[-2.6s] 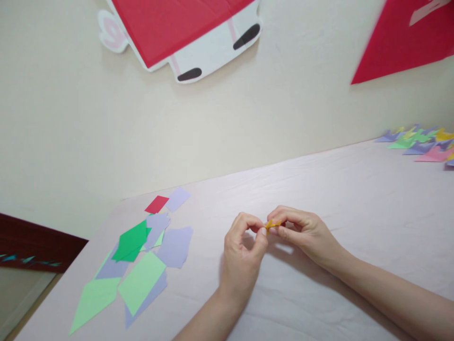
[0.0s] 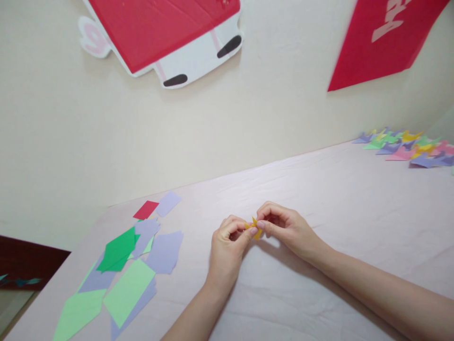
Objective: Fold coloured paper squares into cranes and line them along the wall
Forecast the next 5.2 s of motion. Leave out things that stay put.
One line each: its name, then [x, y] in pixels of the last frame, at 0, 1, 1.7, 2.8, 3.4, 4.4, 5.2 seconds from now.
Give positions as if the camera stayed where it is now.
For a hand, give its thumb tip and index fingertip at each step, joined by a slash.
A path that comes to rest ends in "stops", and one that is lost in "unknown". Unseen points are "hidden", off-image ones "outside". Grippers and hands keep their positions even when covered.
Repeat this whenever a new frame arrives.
yellow paper crane: [255, 228] [248, 225] [257, 224] [259, 228] [262, 227] [266, 221] [265, 223]
left hand: [256, 227]/[257, 234] [251, 224]/[251, 233] [255, 226]/[254, 233] [255, 225]/[257, 236] [255, 225]/[251, 225] [253, 222]/[255, 230] [258, 223]/[257, 230]
right hand: [256, 222]/[260, 226] [252, 226]/[257, 233] [256, 223]/[260, 227] [260, 214]/[259, 213] [256, 219]/[259, 222] [256, 223]/[253, 227] [259, 223]/[254, 228]

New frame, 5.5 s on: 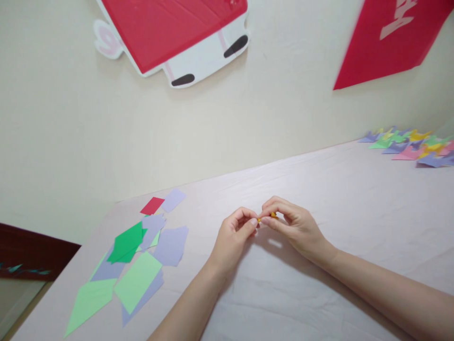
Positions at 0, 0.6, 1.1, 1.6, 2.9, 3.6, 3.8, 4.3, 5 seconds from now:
yellow paper crane: [267, 217] [270, 218] [262, 220] [255, 221] [254, 215] [254, 213] [255, 214] [261, 222] [265, 220]
left hand: [261, 220]/[261, 224] [260, 223]/[262, 230] [259, 219]/[258, 227] [250, 213]/[250, 225] [258, 217]/[254, 219] [255, 218]/[246, 221] [254, 219]/[243, 219] [268, 225]/[263, 230] [269, 222]/[268, 235]
right hand: [262, 217]/[261, 223] [260, 218]/[264, 224] [262, 212]/[259, 206] [264, 218]/[258, 220] [259, 214]/[264, 218] [257, 215]/[264, 213] [256, 216]/[259, 208] [260, 217]/[266, 223] [261, 210]/[268, 219]

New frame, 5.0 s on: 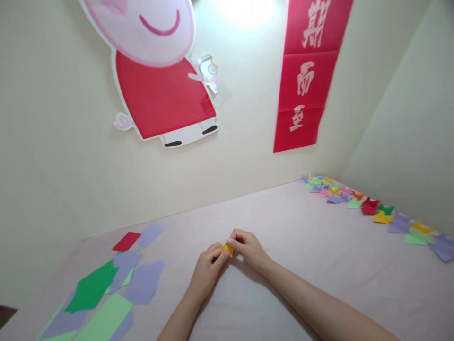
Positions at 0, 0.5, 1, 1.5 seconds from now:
yellow paper crane: [228, 249] [222, 243] [221, 245] [218, 244]
left hand: [231, 250]/[232, 262] [223, 244]/[224, 256] [224, 249]/[227, 255] [227, 254]/[225, 252]
right hand: [225, 241]/[231, 248] [228, 238]/[230, 242] [226, 243]/[228, 246] [225, 250]/[219, 251]

